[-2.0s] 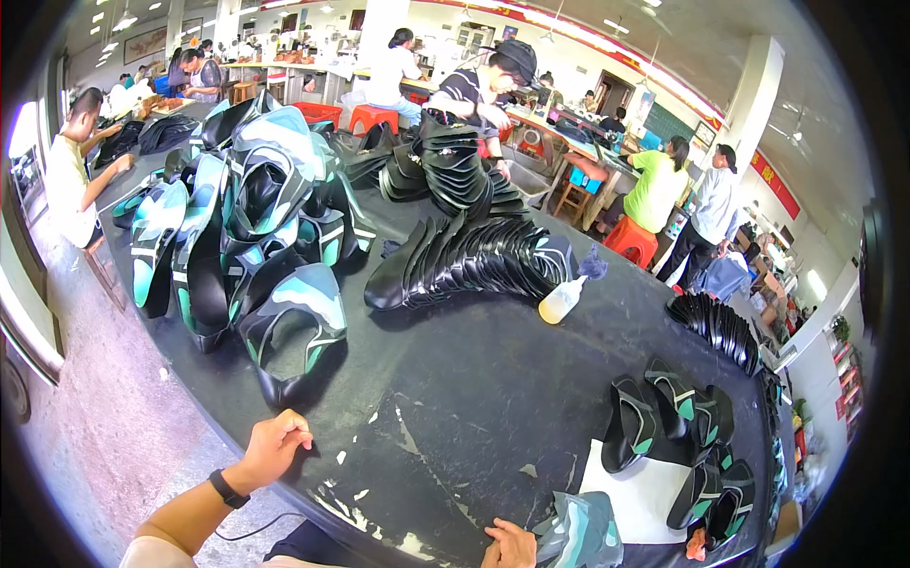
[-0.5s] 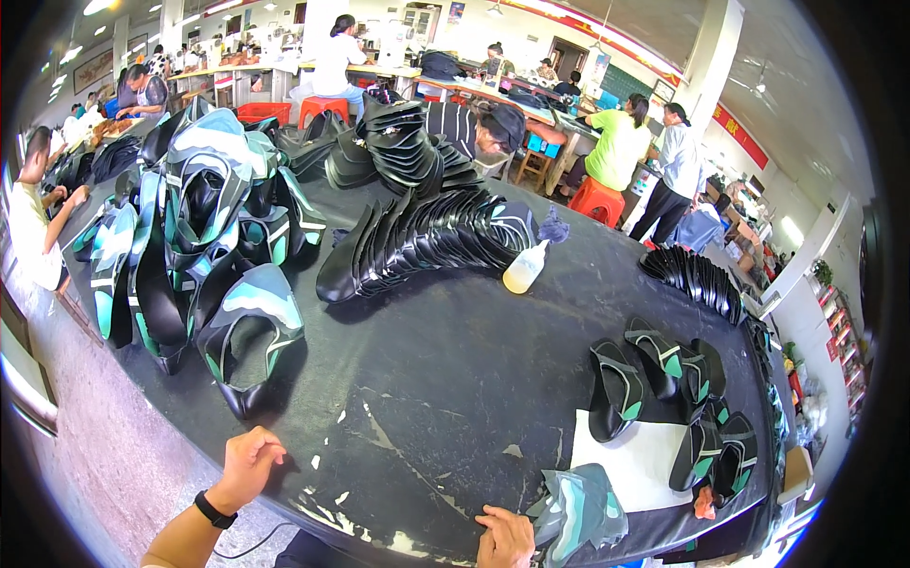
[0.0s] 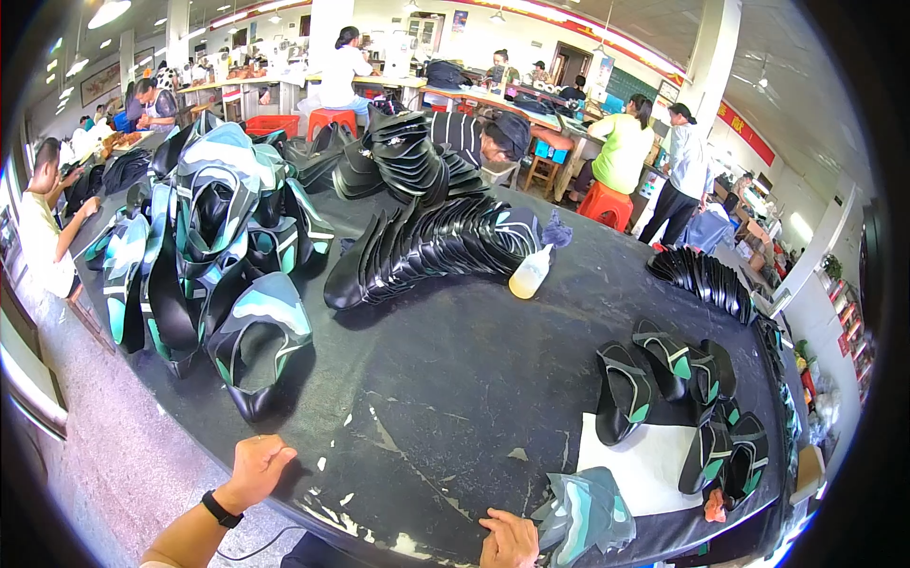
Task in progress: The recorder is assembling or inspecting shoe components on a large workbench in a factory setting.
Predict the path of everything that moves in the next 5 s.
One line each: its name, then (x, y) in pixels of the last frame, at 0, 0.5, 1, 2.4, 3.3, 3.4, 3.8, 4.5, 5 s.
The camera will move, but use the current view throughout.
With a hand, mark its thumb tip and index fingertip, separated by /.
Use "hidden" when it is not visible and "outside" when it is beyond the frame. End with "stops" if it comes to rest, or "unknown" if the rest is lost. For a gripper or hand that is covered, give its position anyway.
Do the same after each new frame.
black shoe upper with green heel patches: (623, 393) (623, 393) (623, 393) (623, 393) (625, 397) (632, 405) (459, 473) (436, 475) (436, 475)
left hand: (293, 453)/(276, 461) (289, 449)/(279, 456) (286, 446)/(275, 458) (255, 418)/(243, 433) (269, 425)/(255, 440) (271, 426)/(255, 442) (274, 426)/(259, 443) (287, 442)/(269, 454) (294, 444)/(276, 454)

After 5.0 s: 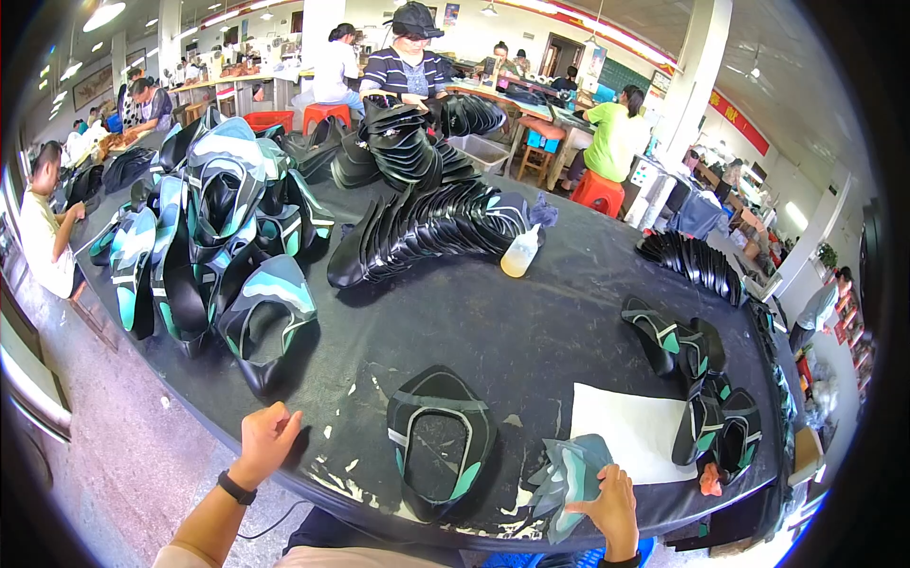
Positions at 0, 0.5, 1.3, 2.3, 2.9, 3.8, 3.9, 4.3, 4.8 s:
teal and grey wave-patterned toe overlay: (579, 474) (579, 474) (579, 474) (591, 473) (603, 477) (529, 452) (494, 449) (443, 407) (441, 404)
right hand: (568, 512)/(603, 481) (568, 514)/(602, 482) (568, 512)/(609, 480) (574, 505)/(604, 489) (612, 498)/(615, 484) (567, 459)/(561, 459) (537, 454)/(536, 454) (477, 436)/(481, 432) (483, 447)/(486, 459)

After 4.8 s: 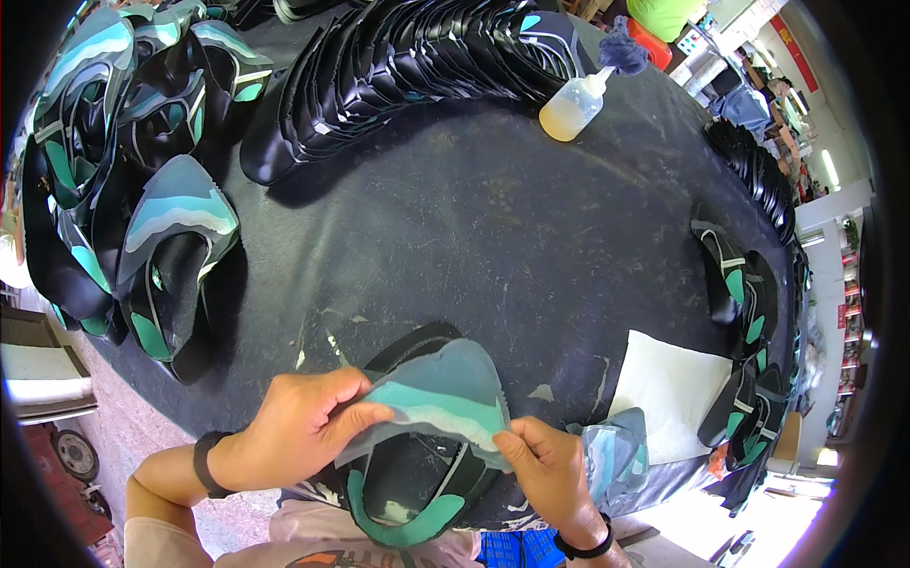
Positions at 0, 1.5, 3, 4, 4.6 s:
teal and grey wave-patterned toe overlay: (438, 395) (427, 371) (437, 365) (437, 357) (438, 356)
left hand: (389, 417)/(364, 405) (382, 382)/(353, 381) (411, 423)/(455, 404) (423, 422)/(464, 403) (421, 422)/(467, 401)
right hand: (497, 435)/(500, 445) (486, 405)/(493, 425) (483, 398)/(502, 424) (499, 426)/(505, 406) (494, 427)/(502, 416)

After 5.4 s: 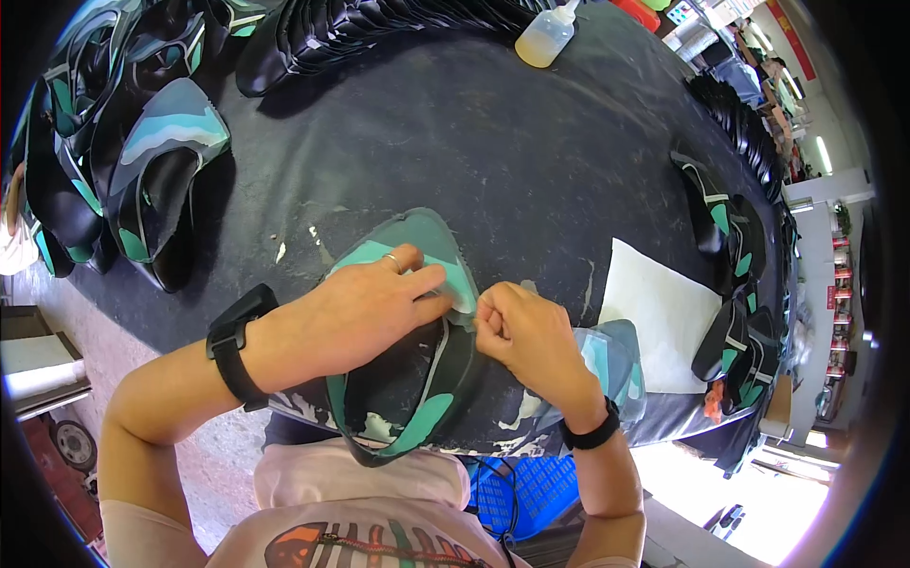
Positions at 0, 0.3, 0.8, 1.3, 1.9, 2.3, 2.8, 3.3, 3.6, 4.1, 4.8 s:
left hand: (402, 322)/(448, 298) (405, 319)/(445, 294) (409, 319)/(442, 295) (403, 318)/(448, 293) (405, 320)/(448, 293) (411, 321)/(448, 293) (438, 328)/(452, 299) (450, 325)/(448, 289) (453, 305)/(448, 279) (455, 283)/(457, 271) (456, 282)/(456, 275)
right hand: (482, 326)/(490, 321) (507, 327)/(515, 323) (484, 320)/(489, 316) (487, 323)/(489, 316) (510, 322)/(515, 310) (505, 317)/(501, 308) (499, 304)/(489, 304) (487, 274)/(481, 270) (491, 261)/(480, 256) (508, 299)/(512, 279) (503, 286)/(505, 276)

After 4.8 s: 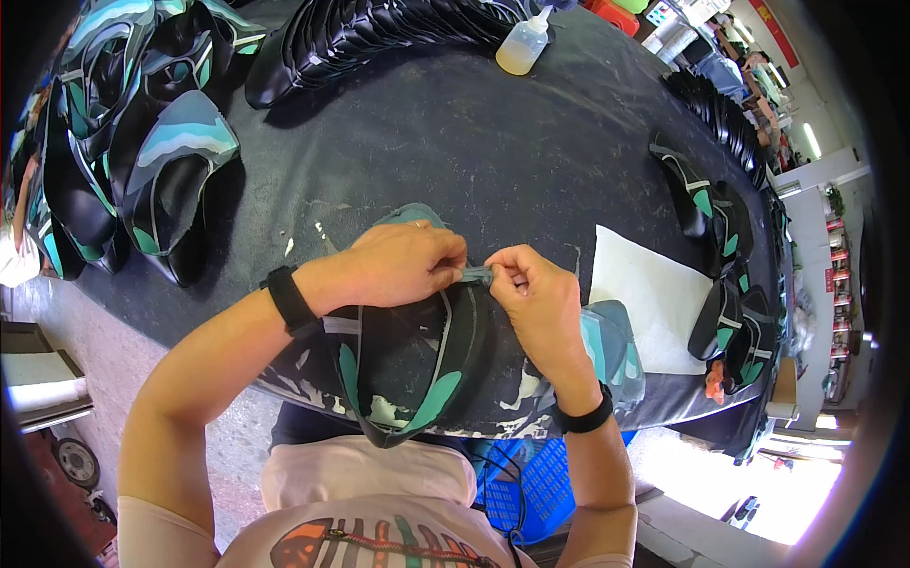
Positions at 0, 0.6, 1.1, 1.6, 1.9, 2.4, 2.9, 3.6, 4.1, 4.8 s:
left hand: (451, 275)/(451, 270) (454, 292)/(455, 277) (453, 288)/(453, 276) (458, 291)/(450, 281) (459, 287)/(448, 277) (462, 307)/(452, 288) (458, 314)/(450, 288) stops
right hand: (495, 276)/(497, 267) (489, 282)/(494, 249) (491, 278)/(492, 263) (494, 293)/(489, 306) (488, 305)/(490, 308) (505, 313)/(507, 305) (485, 312)/(490, 304) (488, 313)/(494, 316) (479, 302)/(481, 292) (491, 328)/(500, 317)

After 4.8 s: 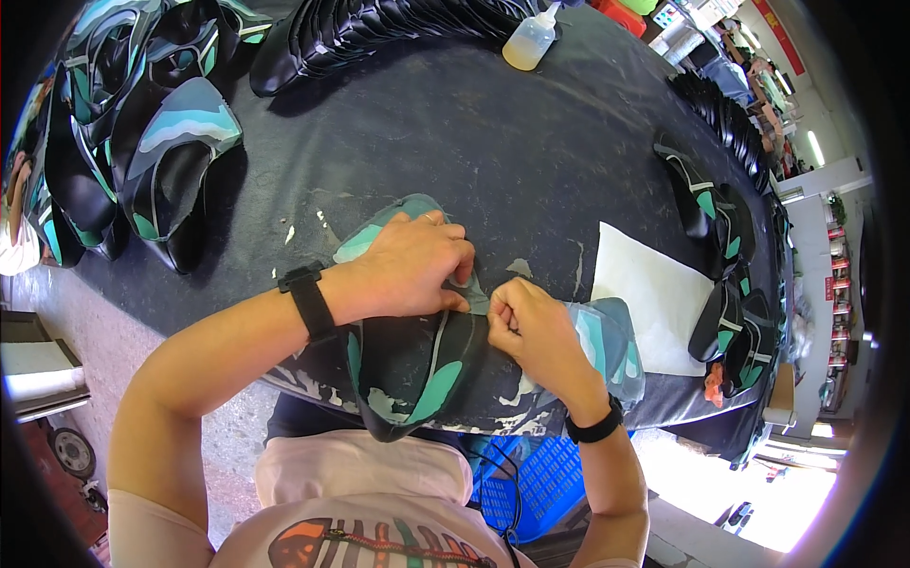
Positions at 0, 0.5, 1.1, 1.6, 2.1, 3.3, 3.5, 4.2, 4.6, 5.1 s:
left hand: (457, 307)/(453, 278) (459, 310)/(453, 279) (463, 327)/(453, 275) (462, 321)/(451, 276) (459, 296)/(454, 273) (328, 311)/(331, 265) (329, 313)/(334, 268) (344, 311)/(365, 290) (341, 266)/(364, 274) (347, 267)/(349, 283)
right hand: (492, 322)/(501, 310) (488, 310)/(487, 296) (488, 318)/(487, 309) (496, 345)/(483, 325) (512, 332)/(508, 312) (397, 296)/(351, 267) (393, 295)/(355, 264) (373, 276)/(379, 264) (363, 290)/(357, 274) (409, 292)/(404, 246)

